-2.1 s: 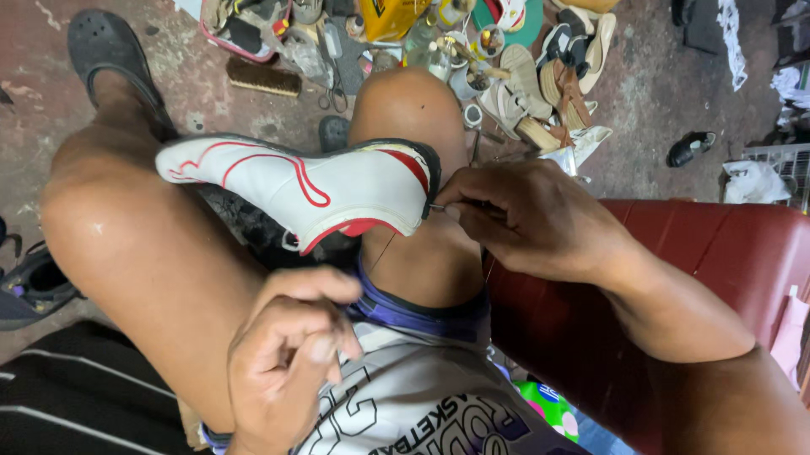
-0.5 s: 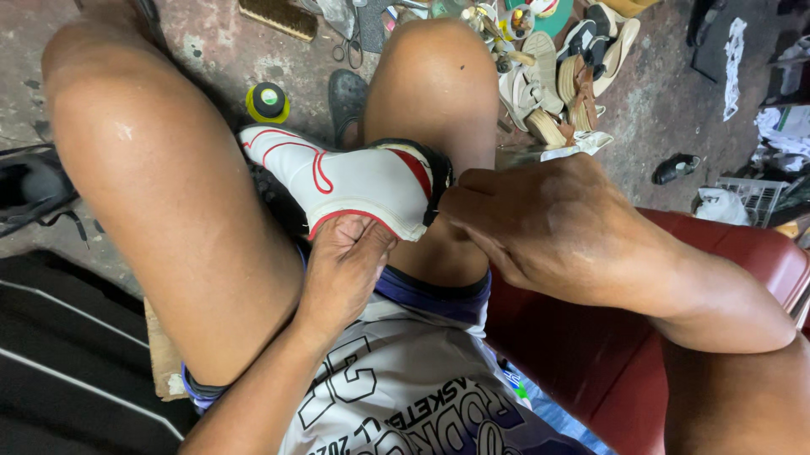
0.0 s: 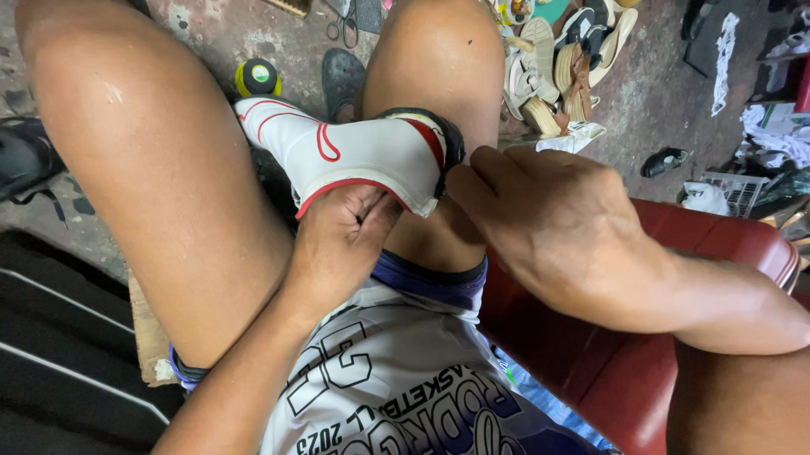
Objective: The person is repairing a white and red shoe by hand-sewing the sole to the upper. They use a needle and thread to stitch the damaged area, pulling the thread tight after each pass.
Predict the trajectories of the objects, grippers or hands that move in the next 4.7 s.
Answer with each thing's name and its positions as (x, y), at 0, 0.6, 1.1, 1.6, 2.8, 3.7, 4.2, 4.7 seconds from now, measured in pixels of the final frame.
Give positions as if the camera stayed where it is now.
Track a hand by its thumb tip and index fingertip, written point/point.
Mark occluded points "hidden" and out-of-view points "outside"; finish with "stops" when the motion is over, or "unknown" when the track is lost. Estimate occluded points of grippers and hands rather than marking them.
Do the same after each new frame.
white and red shoe: (357, 157) (356, 156) (353, 149) (386, 157) (401, 150) (405, 152) stops
wooden-handled sewing awl: hidden hidden (536, 165) hidden (437, 224) (433, 220) (446, 230) (452, 215)
black thread: (370, 210) (418, 189) (466, 168) (473, 172) (400, 177) (385, 152) (380, 160) (373, 161)
left hand: (395, 201)/(411, 194) (400, 197)/(421, 184) (360, 184)/(373, 166) (392, 229)/(375, 182) (291, 87)/(303, 27) (285, 147)/(323, 112) (293, 174)/(324, 133) (300, 181)/(325, 144)
right hand: (479, 215)/(478, 199) (463, 200)/(481, 187) (503, 181)/(556, 155) (462, 198)/(519, 180) (372, 205)/(423, 182) (383, 204)/(408, 192) (397, 212)/(426, 196) (422, 205)/(440, 193)

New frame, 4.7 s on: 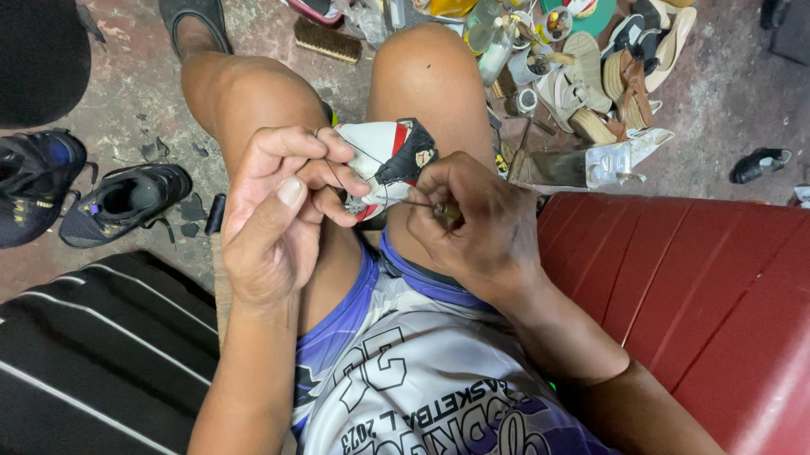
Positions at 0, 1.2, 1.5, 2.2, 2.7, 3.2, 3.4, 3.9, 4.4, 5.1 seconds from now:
white and red shoe: (382, 161) (395, 164) (390, 174) (408, 178) (420, 175) (404, 149) (406, 145) (428, 164) (428, 171) (396, 176)
wooden-handled sewing awl: (440, 211) (441, 219) (441, 222) (564, 185) (508, 186) (450, 178) (442, 179) (535, 124) (539, 168) (527, 190)
black thread: (352, 164) (331, 180) (409, 214) (494, 165) (385, 221) (379, 218) (391, 213) (487, 129) (495, 136) (480, 142)
left hand: (291, 182)/(314, 154) (311, 178)/(319, 163) (330, 184)/(345, 171) (406, 231)/(400, 164) (392, 212)/(381, 161) (417, 221)/(367, 135) (423, 222)/(356, 114) (447, 239)/(387, 117) (449, 248)/(392, 115) (380, 218)/(392, 194)
right hand: (412, 203)/(426, 192) (429, 215)/(425, 201) (451, 224)/(444, 229) (587, 152)/(562, 156) (477, 187)/(461, 157) (413, 209)/(406, 191) (407, 230)/(417, 202) (514, 121)/(532, 116) (546, 164)/(533, 153) (413, 260)/(434, 178)

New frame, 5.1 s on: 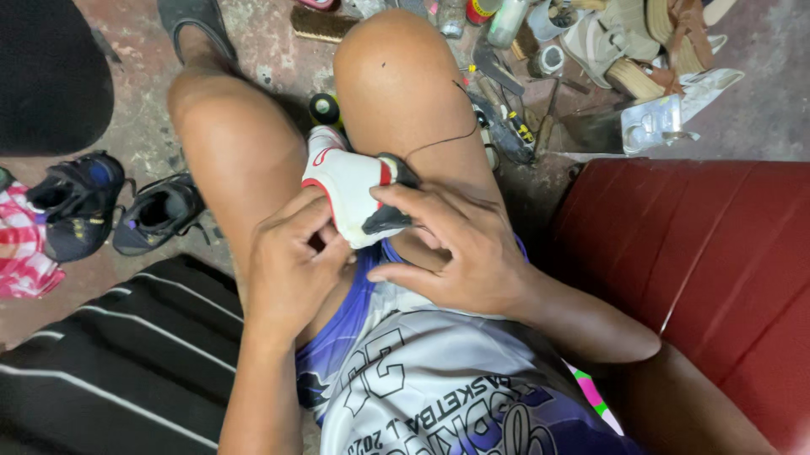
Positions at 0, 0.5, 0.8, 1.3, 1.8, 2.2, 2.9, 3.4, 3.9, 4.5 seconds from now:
white and red shoe: (354, 190) (378, 184) (380, 186) (358, 190) (350, 194) (353, 201) (359, 198) (371, 200) (355, 199) (356, 200)
wooden-handled sewing awl: (504, 187) (495, 206) (490, 218) (512, 197) (503, 202) (492, 209) (473, 222) (459, 235) (400, 172) (427, 153)
black thread: (449, 136) (463, 135) (468, 138) (464, 136) (457, 141) (449, 143) (254, 280) (255, 274) (241, 273) (238, 267)
left hand: (348, 232)/(357, 206) (392, 231)/(383, 236) (374, 242)/(377, 247) (387, 263)/(375, 236) (398, 247)/(400, 242) (345, 257)/(306, 309) (390, 243)/(385, 221) (388, 230)/(382, 232) (379, 236)/(385, 228) (368, 232)/(377, 224)
right hand: (380, 277)/(387, 191) (415, 250)/(443, 184) (415, 257)/(445, 188) (443, 245)/(473, 178) (435, 245)/(464, 176) (422, 248)/(445, 184) (405, 255)/(428, 194) (409, 293)/(431, 164) (413, 185)/(366, 171) (406, 178)/(382, 155)

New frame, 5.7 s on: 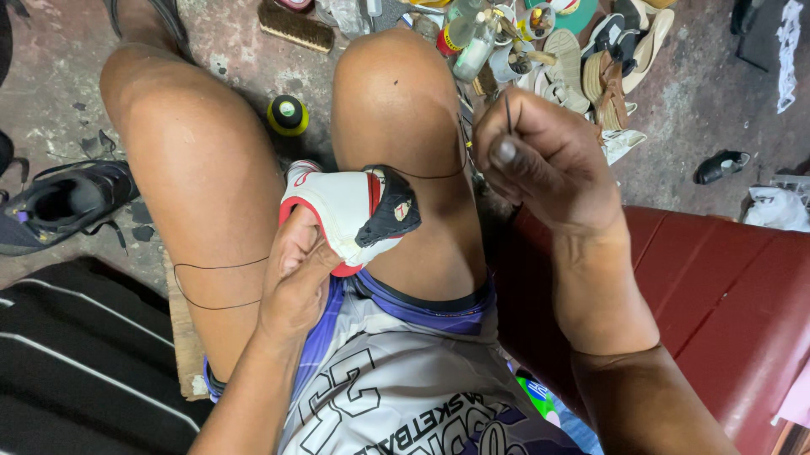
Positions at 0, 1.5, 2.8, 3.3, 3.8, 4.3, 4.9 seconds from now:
white and red shoe: (344, 212) (343, 205) (353, 205) (344, 205) (344, 205) (335, 197) (286, 175)
wooden-handled sewing awl: (510, 126) (507, 209) (518, 217) (556, 202) (448, 265) (445, 264) (438, 235)
black thread: (437, 176) (446, 231) (441, 230) (460, 266) stops
left hand: (341, 243)/(353, 192) (358, 253)/(353, 248) (332, 257)/(360, 216) (326, 217)/(355, 204) (328, 225)/(358, 205) (341, 229)/(359, 213) (391, 244)/(373, 254)
right hand: (489, 148)/(483, 160) (499, 226)/(489, 240) (519, 199)/(506, 214) (561, 182)/(541, 182) (425, 257)/(409, 238) (427, 253)/(408, 233) (473, 264)/(443, 228)

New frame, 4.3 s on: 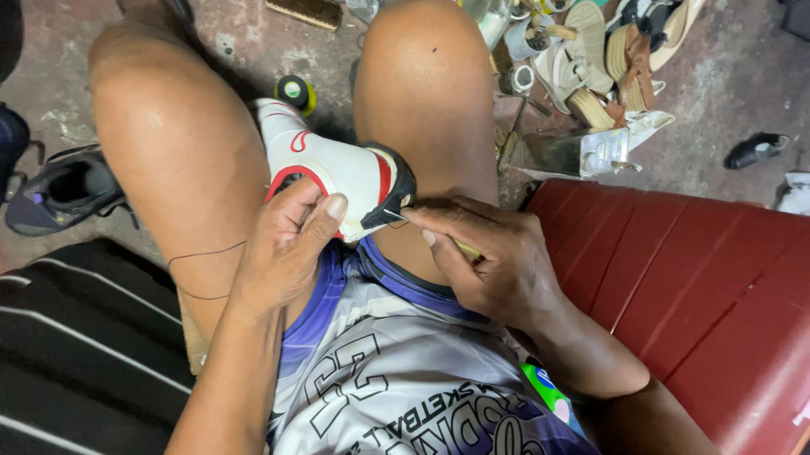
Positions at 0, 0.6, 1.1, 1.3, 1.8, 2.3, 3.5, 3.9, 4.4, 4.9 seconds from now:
white and red shoe: (335, 172) (283, 148) (290, 146) (326, 157) (328, 143) (298, 141) (288, 139) (321, 133) (311, 143) (312, 140)
wooden-handled sewing awl: (449, 241) (442, 212) (437, 210) (447, 212) (475, 201) (455, 204) (468, 203) (492, 184) (506, 186) (487, 176)
black thread: (202, 259) (202, 259) (202, 259) (202, 259) (202, 259) (202, 259) (202, 259) (202, 259) (469, 240) (460, 226)
left hand: (341, 205)/(361, 190) (393, 221)/(375, 232) (390, 217)/(370, 232) (380, 207)/(372, 222) (405, 205)/(389, 209) (414, 209)/(404, 216) (403, 198)/(382, 220) (320, 254)/(331, 256) (391, 223)/(390, 194) (336, 266)/(341, 260)
right hand: (431, 230)/(410, 209) (480, 242)/(448, 204) (480, 237)/(451, 205) (482, 231)/(460, 201) (511, 221)/(486, 194) (489, 240)/(466, 199) (451, 198)/(454, 194) (498, 192)/(488, 181) (484, 194)/(474, 184) (488, 185)/(483, 185)

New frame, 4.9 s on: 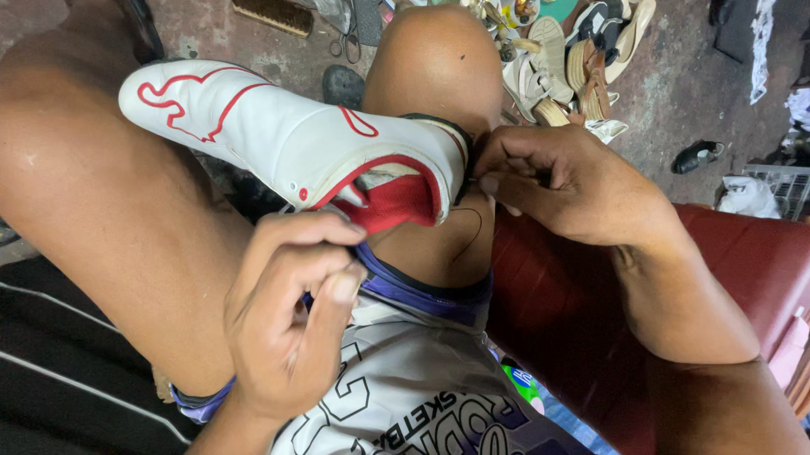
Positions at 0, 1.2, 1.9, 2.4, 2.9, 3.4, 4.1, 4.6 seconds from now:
white and red shoe: (304, 145) (336, 158) (327, 158) (362, 170) (396, 144) (393, 151) (396, 116) (386, 109)
wooden-handled sewing awl: (483, 179) hidden (469, 189) hidden hidden hidden (467, 184) (488, 15)
black thread: (475, 230) (459, 255) (458, 247) (460, 225) (455, 214) (444, 203) (404, 197) (433, 68)
left hand: (345, 276)/(349, 270) (390, 215)/(398, 208) (366, 201)/(370, 195) (279, 224)/(270, 199) (433, 208)/(429, 190) (378, 187)/(359, 159) (441, 208)/(422, 84) (431, 188)/(349, 38)
right hand: (485, 188)/(480, 188) (493, 223)/(472, 198) (445, 220)/(523, 195) (459, 208)/(497, 191) (452, 203)/(511, 190) (439, 223)/(455, 200) (431, 212)/(426, 186) (528, 15)/outside

